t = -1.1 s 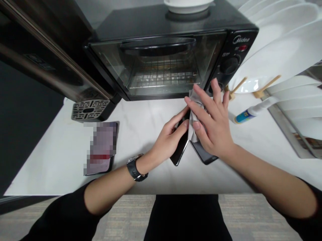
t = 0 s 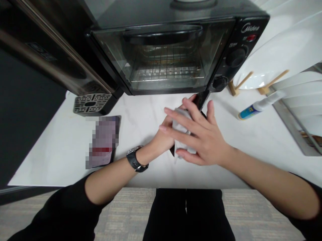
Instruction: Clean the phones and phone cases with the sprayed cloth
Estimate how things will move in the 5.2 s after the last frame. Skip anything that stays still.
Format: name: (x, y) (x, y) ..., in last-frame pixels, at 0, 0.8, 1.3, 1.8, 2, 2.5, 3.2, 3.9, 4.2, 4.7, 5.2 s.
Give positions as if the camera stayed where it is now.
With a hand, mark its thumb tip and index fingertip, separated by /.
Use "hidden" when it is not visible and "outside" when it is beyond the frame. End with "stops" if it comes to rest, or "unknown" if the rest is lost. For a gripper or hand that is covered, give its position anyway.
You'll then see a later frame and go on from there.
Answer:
black smartphone: (190, 122) (202, 147) (184, 133) (192, 134) (194, 132) (189, 138) (194, 139) (186, 136) (188, 137) (195, 146) (190, 143)
light grey cleaning cloth: (182, 131) (221, 124) (209, 116) (195, 153) (214, 134) (199, 158) (222, 145) (206, 145) (209, 146) (227, 143) (205, 159)
left hand: (194, 116)/(202, 104) (209, 141)/(223, 126) (201, 141)/(210, 107) (194, 137)/(200, 128) (187, 133)/(197, 125) (187, 136)/(197, 125) (186, 137)/(198, 125) (186, 134)/(195, 123) (189, 135)/(198, 122) (195, 138)/(200, 124) (193, 136)/(200, 124)
right hand: (180, 145)/(165, 123) (235, 115)/(213, 119) (224, 105)/(202, 110) (206, 166)/(180, 140) (219, 136)/(191, 125) (209, 155)/(183, 137) (223, 144)/(191, 124) (220, 154)/(190, 125) (222, 156)/(191, 126) (233, 156)/(193, 126) (215, 164)/(184, 141)

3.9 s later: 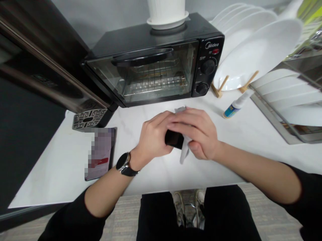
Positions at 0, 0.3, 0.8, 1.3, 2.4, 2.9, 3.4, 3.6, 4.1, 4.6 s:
black smartphone: (175, 139) (176, 140) (181, 147) (178, 145) (184, 148) (177, 143) (177, 140) (179, 140) (182, 144) (181, 144)
light grey cleaning cloth: (185, 144) (186, 144) (200, 139) (186, 156) (199, 138) (185, 148) (182, 147) (186, 148) (191, 145) (190, 148)
left hand: (175, 137)/(181, 126) (177, 138)/(183, 125) (181, 140)/(184, 127) (180, 138)/(184, 126) (184, 142)/(187, 125) (180, 136)/(183, 122) (179, 134)/(182, 121) (181, 136)/(183, 123) stops
right hand: (196, 150)/(171, 128) (197, 151)/(171, 129) (205, 150)/(173, 128) (193, 159)/(168, 142) (206, 151)/(175, 121) (192, 158)/(167, 138) (190, 154)/(167, 141) (191, 154)/(169, 141) (195, 155)/(168, 141) (192, 160)/(164, 145)

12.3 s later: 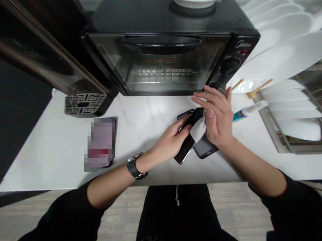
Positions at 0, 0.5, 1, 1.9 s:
black smartphone: (190, 136) (190, 150) (181, 132) hidden
light grey cleaning cloth: (199, 129) (205, 133) (203, 118) (178, 159)
left hand: (191, 125)/(196, 118) (202, 137)/(211, 137) (200, 139)/(202, 133) (188, 137)/(191, 126)
right hand: (202, 120)/(185, 107) (226, 116)/(205, 124) (220, 101)/(201, 118) (189, 150)/(165, 134)

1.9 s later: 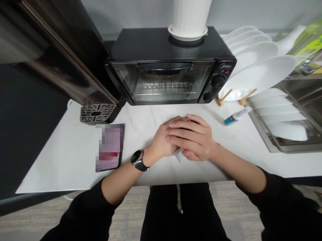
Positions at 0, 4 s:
light grey cleaning cloth: (179, 153) (186, 127)
right hand: (187, 145)/(168, 134) (181, 130)/(170, 112)

